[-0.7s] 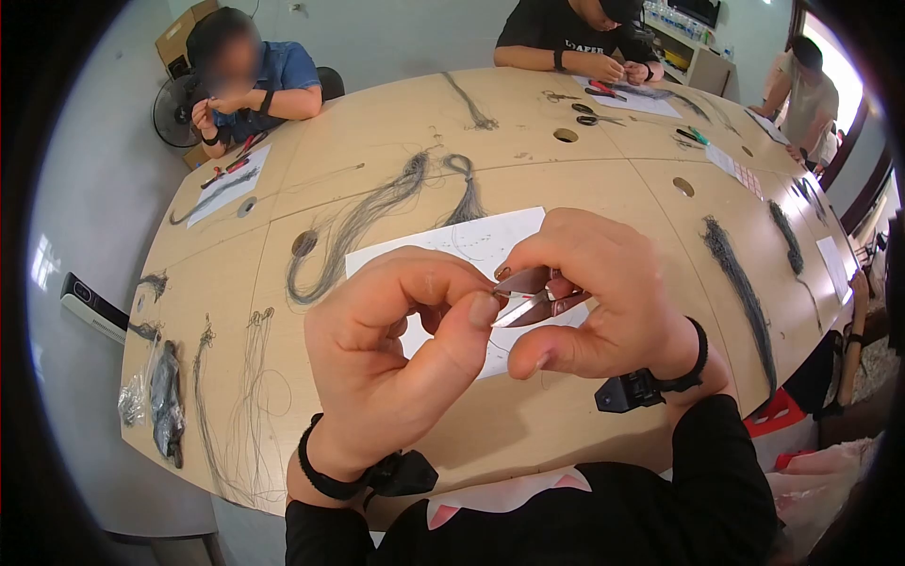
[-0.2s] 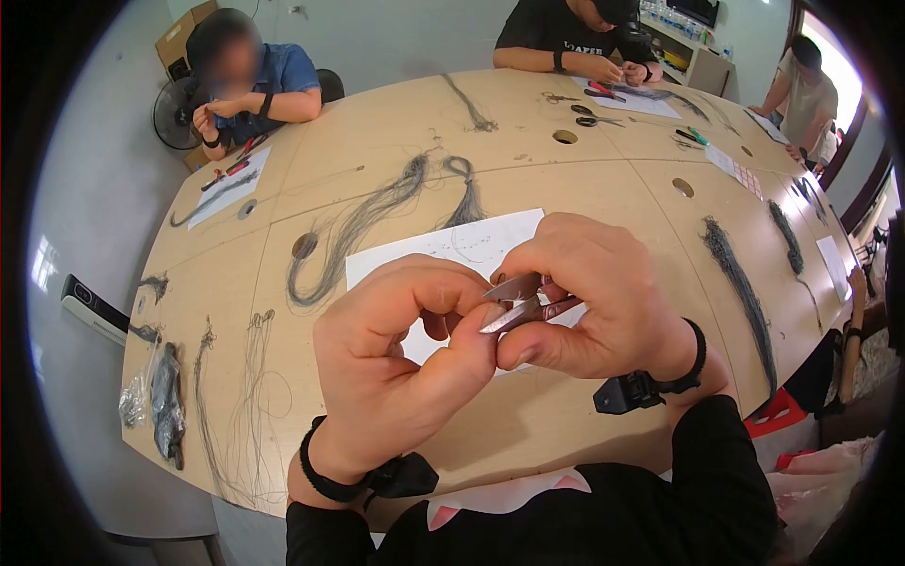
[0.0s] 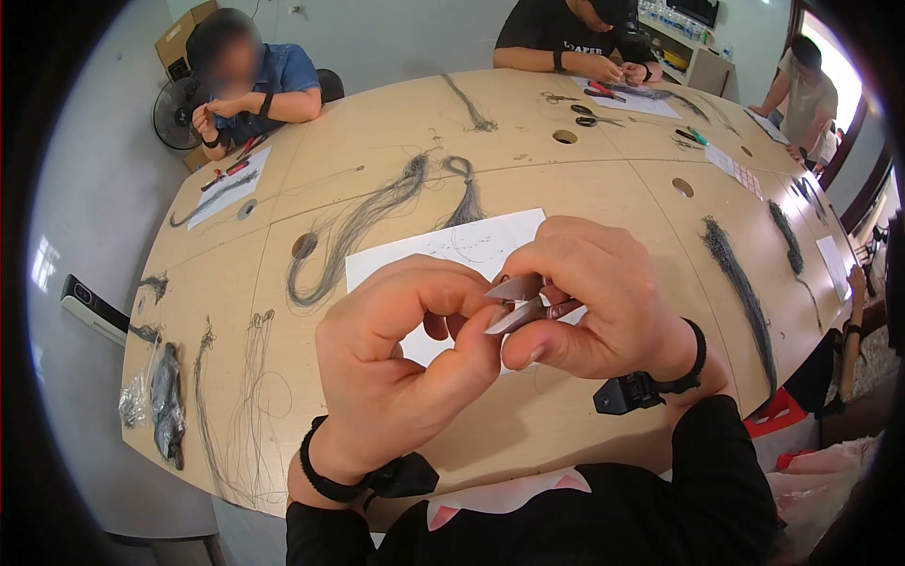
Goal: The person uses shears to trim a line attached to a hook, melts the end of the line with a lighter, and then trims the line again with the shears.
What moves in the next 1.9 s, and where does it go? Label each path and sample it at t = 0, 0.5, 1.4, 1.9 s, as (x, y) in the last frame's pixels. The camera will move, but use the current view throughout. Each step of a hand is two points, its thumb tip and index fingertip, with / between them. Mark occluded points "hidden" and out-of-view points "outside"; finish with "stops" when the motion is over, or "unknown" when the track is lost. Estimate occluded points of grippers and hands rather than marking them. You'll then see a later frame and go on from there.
small metal thread shears: (530, 303) (529, 304) (527, 303) (589, 308)
right hand: (498, 363)/(527, 290) (498, 359)/(531, 295) (493, 361)/(519, 289) (527, 336)/(535, 293)

